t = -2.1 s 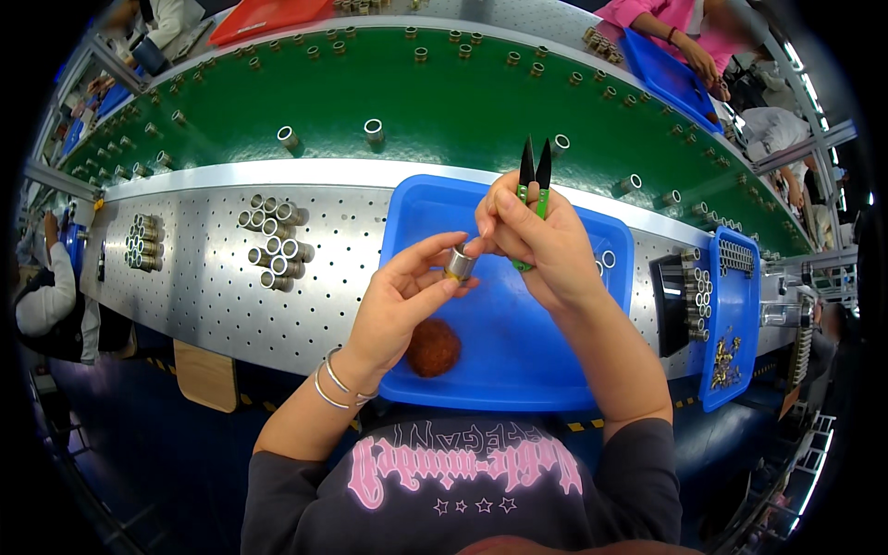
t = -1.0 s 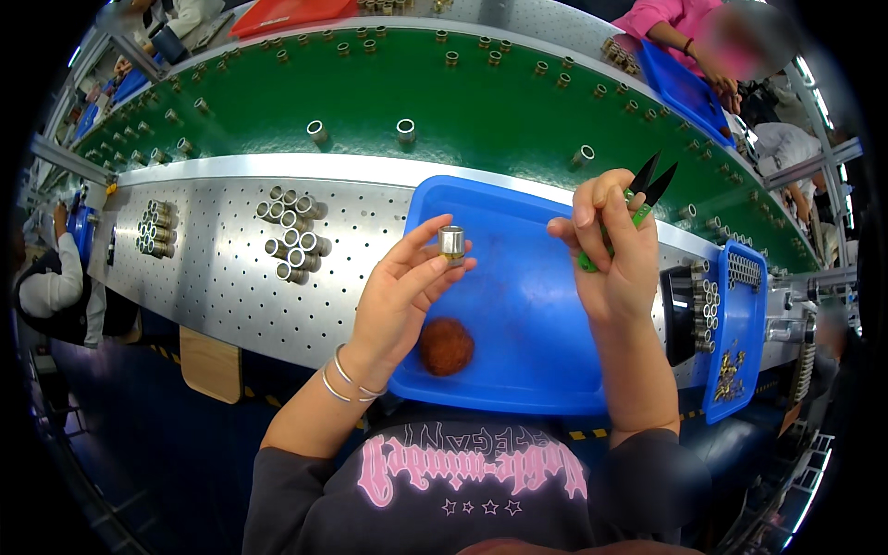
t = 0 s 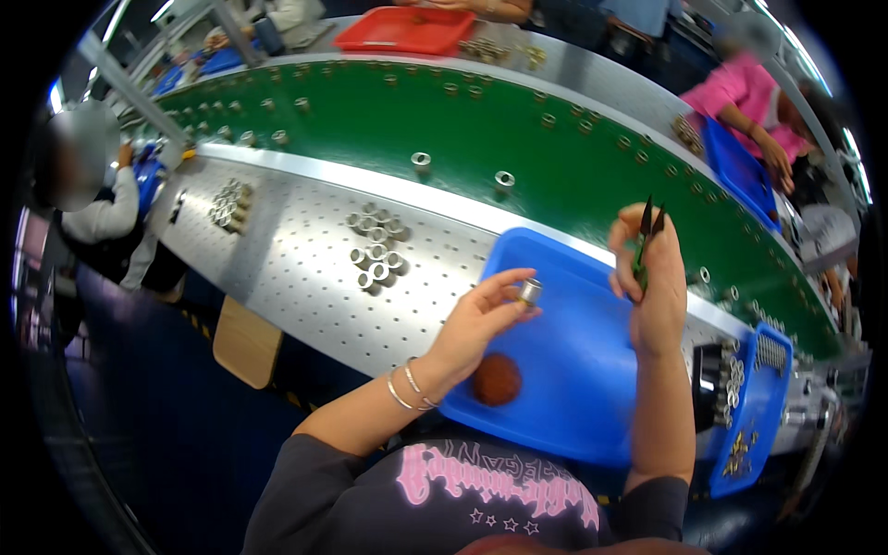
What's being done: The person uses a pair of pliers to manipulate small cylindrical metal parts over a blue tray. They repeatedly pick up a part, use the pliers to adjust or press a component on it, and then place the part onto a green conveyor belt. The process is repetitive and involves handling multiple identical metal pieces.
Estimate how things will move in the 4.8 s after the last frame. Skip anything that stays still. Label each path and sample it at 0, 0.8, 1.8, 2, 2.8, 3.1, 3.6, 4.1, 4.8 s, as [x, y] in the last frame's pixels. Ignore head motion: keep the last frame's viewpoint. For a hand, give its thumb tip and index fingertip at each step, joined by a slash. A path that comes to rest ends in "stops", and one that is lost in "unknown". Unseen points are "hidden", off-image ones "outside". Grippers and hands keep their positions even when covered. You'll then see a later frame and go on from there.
green-handled snips: [645, 247] [574, 310] [579, 309] [584, 305] [594, 312] [601, 316] [602, 308] [575, 313] [575, 314]
cylindrical metal part: [530, 293] [536, 287] [543, 290] [546, 292] [544, 299] [546, 309] [535, 286] [540, 293] [539, 295]
left hand: [524, 308]/[531, 275] [532, 302]/[529, 265] [539, 302]/[539, 268] [539, 299]/[542, 270] [544, 317]/[549, 278] [545, 324]/[558, 290] [536, 303]/[536, 264] [542, 315]/[538, 269] [542, 318]/[538, 269]
right hand: [655, 229]/[627, 218] [562, 310]/[563, 298] [558, 316]/[565, 303] [566, 302]/[574, 289] [572, 306]/[575, 293] [578, 312]/[581, 298] [580, 314]/[588, 287] [566, 316]/[569, 301] [565, 318]/[568, 306]

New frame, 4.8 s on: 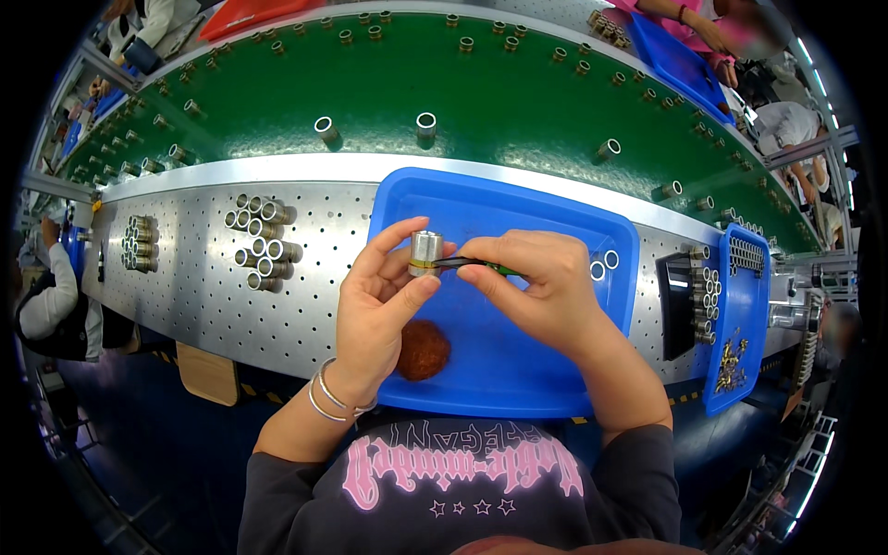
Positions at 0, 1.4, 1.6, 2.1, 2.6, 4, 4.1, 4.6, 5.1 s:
green-handled snips: [479, 265] [541, 170] [554, 134] [557, 164] [483, 300] [559, 207] [550, 204] [540, 220] [535, 216]
cylindrical metal part: [425, 253] [499, 176] [533, 135] [559, 148] stops
cylindrical metal part: [279, 250] [279, 250] [293, 255] [336, 273] [395, 295] [519, 226] [509, 226] [501, 237] [470, 223]
left hand: [437, 280]/[422, 219] [405, 276]/[405, 241] [322, 251]/[317, 244] [301, 251]/[294, 255] [379, 292]/[381, 280] [490, 223]/[509, 218] [489, 221]/[508, 212] [488, 248]/[504, 217] [474, 251]/[470, 205]
right hand: [466, 273]/[466, 257] [514, 170]/[516, 170] [543, 136]/[546, 127] [537, 164]/[529, 162] [447, 296]/[433, 278] [536, 212]/[532, 214] [530, 215]/[526, 218] [520, 230]/[515, 236] [503, 227]/[491, 206]

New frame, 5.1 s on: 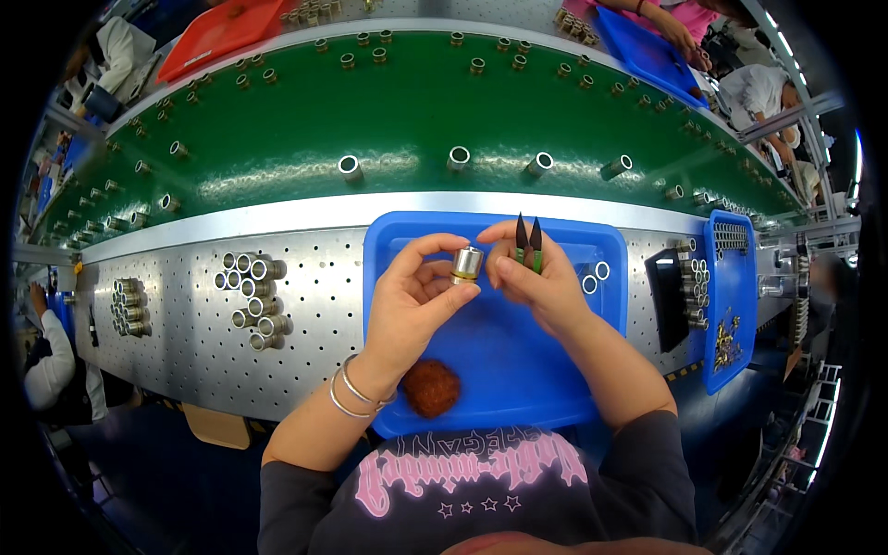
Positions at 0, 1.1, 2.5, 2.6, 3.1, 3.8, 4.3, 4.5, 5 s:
green-handled snips: [529, 248] [537, 256] [538, 260] [535, 264] [513, 263] [529, 253] [529, 259] [519, 260] [521, 256]
cylindrical metal part: [466, 265] [453, 251] [466, 254] [462, 263] [460, 251] [467, 257] [465, 257] [464, 253] [456, 253]
left hand: [473, 292]/[463, 246] [445, 261]/[446, 227] [459, 270]/[462, 230] [458, 276]/[461, 235] [444, 258]/[448, 224] [456, 270]/[458, 230] [450, 268]/[455, 229] [446, 263]/[453, 224] [437, 259]/[448, 223]
right hand: [499, 264]/[484, 243] [501, 260]/[494, 268] [496, 258]/[500, 260] [502, 263]/[505, 265] [477, 278]/[484, 274] [491, 264]/[497, 259] [490, 268]/[496, 265] [481, 274]/[488, 267] [481, 275]/[488, 272]

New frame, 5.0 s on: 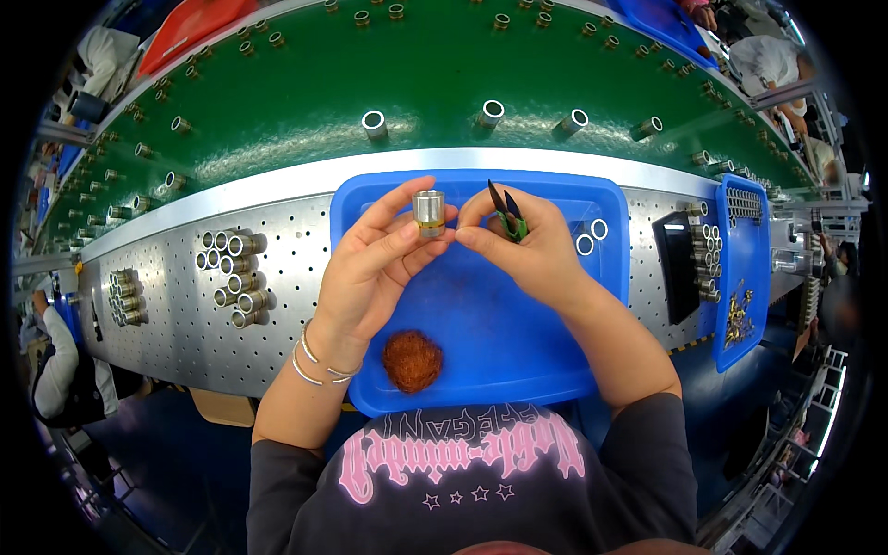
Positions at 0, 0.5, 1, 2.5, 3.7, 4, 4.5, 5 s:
green-handled snips: [509, 215] [520, 203] [521, 220] [518, 222] [557, 183] [555, 182] [569, 183] [514, 216]
cylindrical metal part: [429, 212] [432, 214] [440, 219] [435, 221] [431, 219] [430, 219] [443, 226] [454, 234]
left hand: [412, 220]/[427, 181] [416, 223]/[430, 183] [428, 235]/[437, 188] [419, 227]/[438, 188] unknown
right hand: [463, 237]/[472, 233] [473, 229]/[478, 215] [476, 229]/[484, 226] [475, 239]/[478, 229] [514, 191]/[517, 196] [515, 187]/[512, 191] [518, 184]/[508, 176] [474, 228]/[472, 226]

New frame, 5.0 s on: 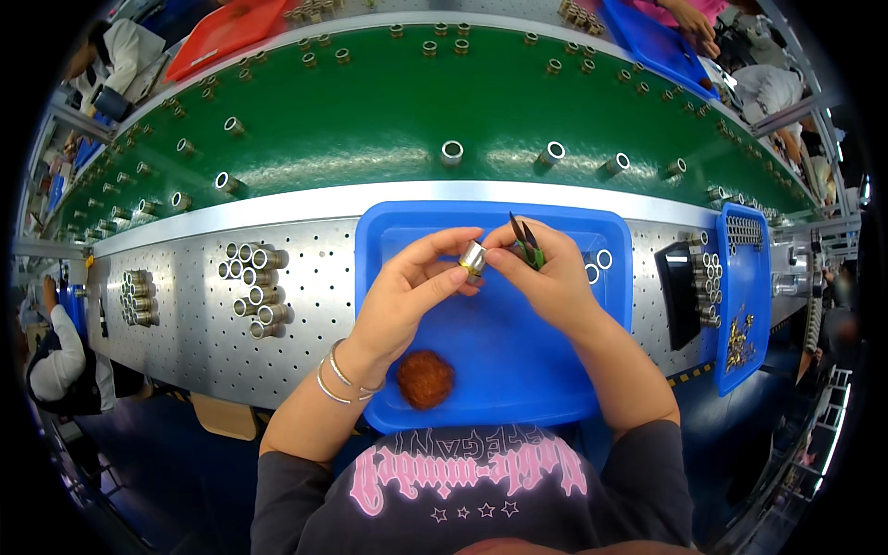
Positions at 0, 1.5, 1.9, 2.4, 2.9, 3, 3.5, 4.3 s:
green-handled snips: [527, 244] [525, 247] [501, 232] [497, 237] [501, 239] [507, 236] [509, 236] [516, 243]
cylindrical metal part: [472, 259] [469, 247] [444, 220] [446, 226] [449, 226] [449, 227] [455, 231] [459, 238]
left hand: [466, 274]/[472, 234] [473, 264]/[472, 225] [444, 236]/[442, 200] [450, 244]/[440, 204] [451, 245]/[442, 205] [450, 244]/[443, 204] [446, 237]/[450, 202] [465, 261]/[464, 212]
right hand: [491, 255]/[488, 253] [486, 249]/[483, 240] [483, 242]/[481, 216] [481, 243]/[484, 230] [484, 242]/[485, 229] [484, 241]/[485, 224] [479, 242]/[484, 233] [493, 248]/[491, 228]

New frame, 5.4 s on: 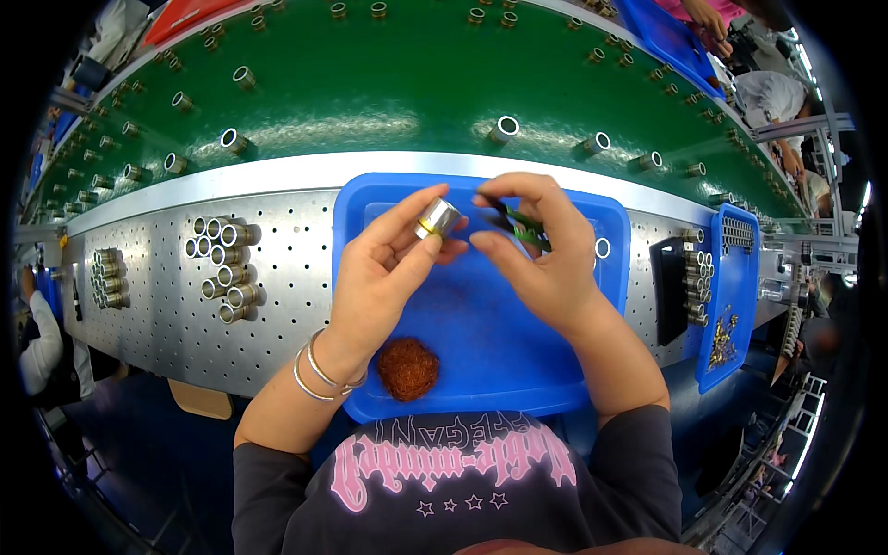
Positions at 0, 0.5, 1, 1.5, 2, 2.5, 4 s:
green-handled snips: [515, 226] [482, 231] [482, 231] [514, 206] [487, 140] [454, 172] [491, 280]
cylindrical metal part: [437, 221] [427, 210] [429, 210] [481, 220] [450, 139] [463, 142] [463, 142]
cylindrical metal part: [236, 234] [236, 234] [236, 234] [236, 234] [236, 234] [229, 235] [419, 266]
left hand: [437, 240]/[441, 188] [436, 242]/[417, 179] [434, 242]/[419, 180] [453, 254]/[440, 180] [376, 220]/[378, 183] [233, 239]/[222, 239] [409, 286]/[409, 222]
right hand: [480, 233]/[485, 200] [465, 238]/[464, 218] [466, 237]/[463, 223] [478, 205]/[470, 197] [465, 144]/[470, 134] [446, 187]/[457, 167] [447, 295]/[454, 283]

